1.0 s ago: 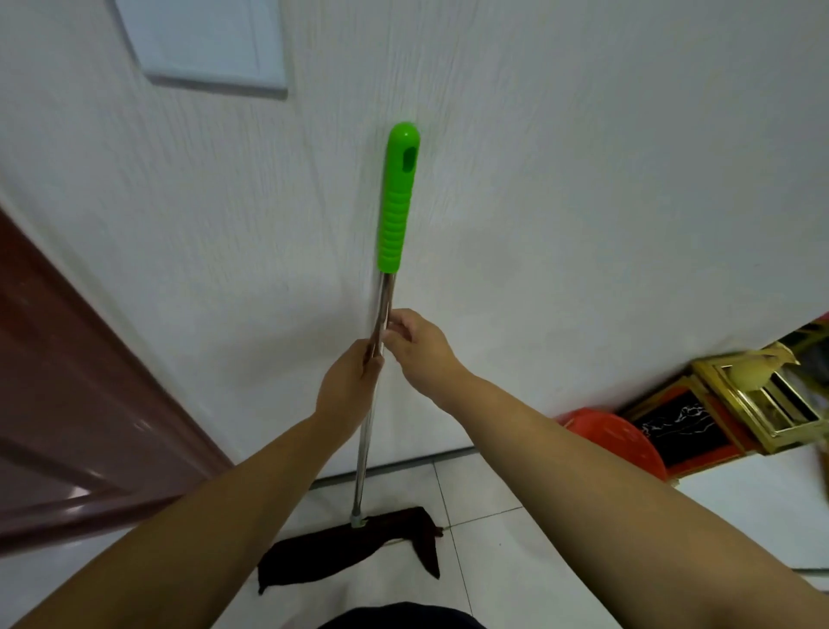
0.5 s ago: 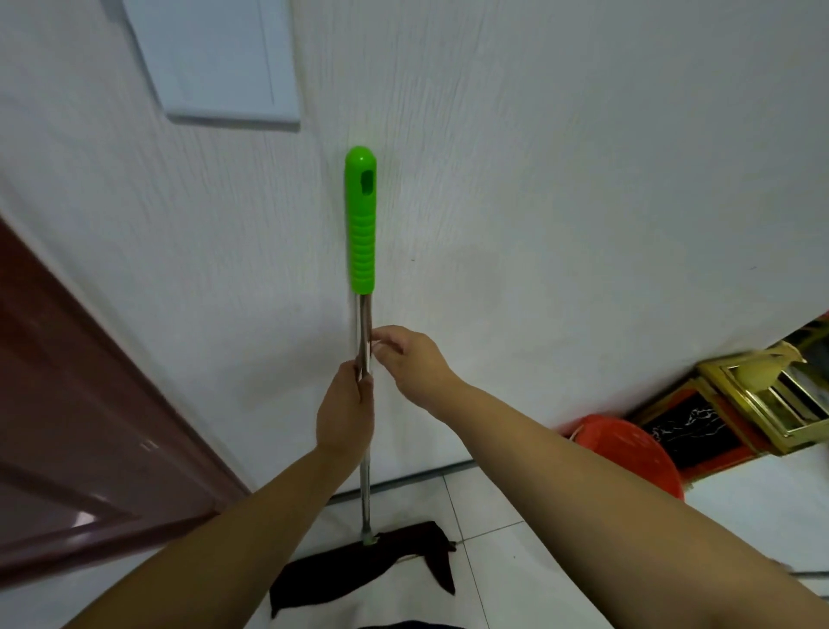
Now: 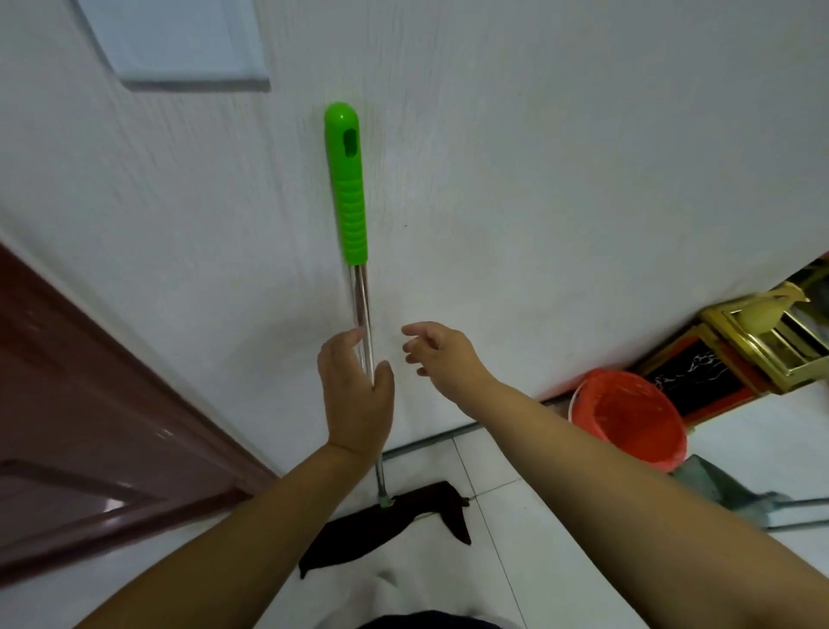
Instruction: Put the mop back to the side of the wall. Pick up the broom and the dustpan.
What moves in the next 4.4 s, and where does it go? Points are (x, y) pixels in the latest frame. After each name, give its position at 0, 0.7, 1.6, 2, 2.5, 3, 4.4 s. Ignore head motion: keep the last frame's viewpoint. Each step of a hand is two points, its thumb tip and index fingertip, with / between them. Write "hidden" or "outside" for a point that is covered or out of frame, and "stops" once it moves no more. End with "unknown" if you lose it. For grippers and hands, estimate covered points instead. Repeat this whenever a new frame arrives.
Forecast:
broom with yellow-tipped handle: (797, 503) (797, 503) (797, 503) (797, 503) (797, 503) outside outside
teal long-handled dustpan: (723, 490) (723, 490) (723, 490) (723, 490) (723, 490) outside outside
left hand: (380, 367)/(364, 332) (781, 477)/(798, 472) outside outside outside outside outside
right hand: (417, 342)/(403, 332) (823, 510)/(794, 482) outside outside outside outside outside

